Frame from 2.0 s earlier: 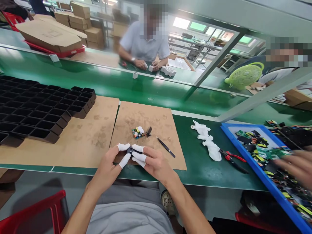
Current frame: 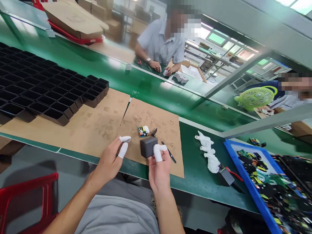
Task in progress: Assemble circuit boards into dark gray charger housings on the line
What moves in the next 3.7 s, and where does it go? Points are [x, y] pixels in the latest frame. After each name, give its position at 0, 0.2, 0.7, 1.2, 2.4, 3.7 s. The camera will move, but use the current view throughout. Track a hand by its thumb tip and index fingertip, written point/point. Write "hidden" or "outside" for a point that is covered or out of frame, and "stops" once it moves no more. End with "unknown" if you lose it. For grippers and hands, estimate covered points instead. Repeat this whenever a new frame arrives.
dark gray charger housing: [148, 147] [160, 148] [146, 149] [144, 149] [146, 147] [172, 149]
left hand: [126, 143]/[131, 140] [126, 145]/[130, 140] [127, 146]/[130, 141] [129, 148]/[132, 142] [129, 148]/[131, 137] [129, 152]/[130, 141]
right hand: [153, 147]/[150, 140] [168, 148]/[159, 140] [145, 152]/[147, 146] [147, 153]/[144, 147] [150, 154]/[149, 145] [176, 148]/[170, 142]

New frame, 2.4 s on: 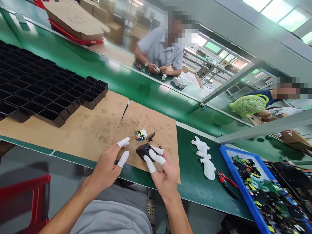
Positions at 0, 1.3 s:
dark gray charger housing: [144, 151] [169, 154]
right hand: [147, 158]/[147, 150] [174, 153]/[167, 146]

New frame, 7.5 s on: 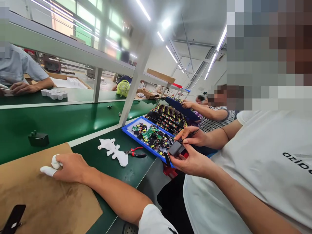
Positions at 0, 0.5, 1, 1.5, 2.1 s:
right hand: [39, 177]/[58, 169] [38, 178]/[57, 172] [43, 168]/[56, 168] [50, 158]/[63, 159] [49, 161]/[62, 161]

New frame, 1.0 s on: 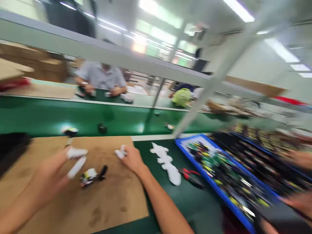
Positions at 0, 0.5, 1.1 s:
small circuit board with yellow and white parts: [70, 132] [60, 127] [50, 127]
left hand: [74, 148]/[77, 145] [61, 128]/[59, 124] [59, 123]/[56, 119]
right hand: [114, 152]/[120, 156] [118, 147]/[124, 151] [117, 148]/[123, 152]

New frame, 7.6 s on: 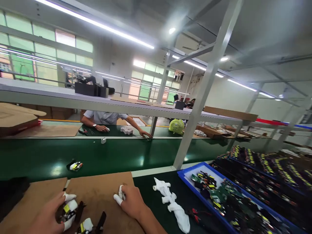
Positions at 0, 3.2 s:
left hand: [69, 217]/[75, 203] [104, 116]/[96, 105]

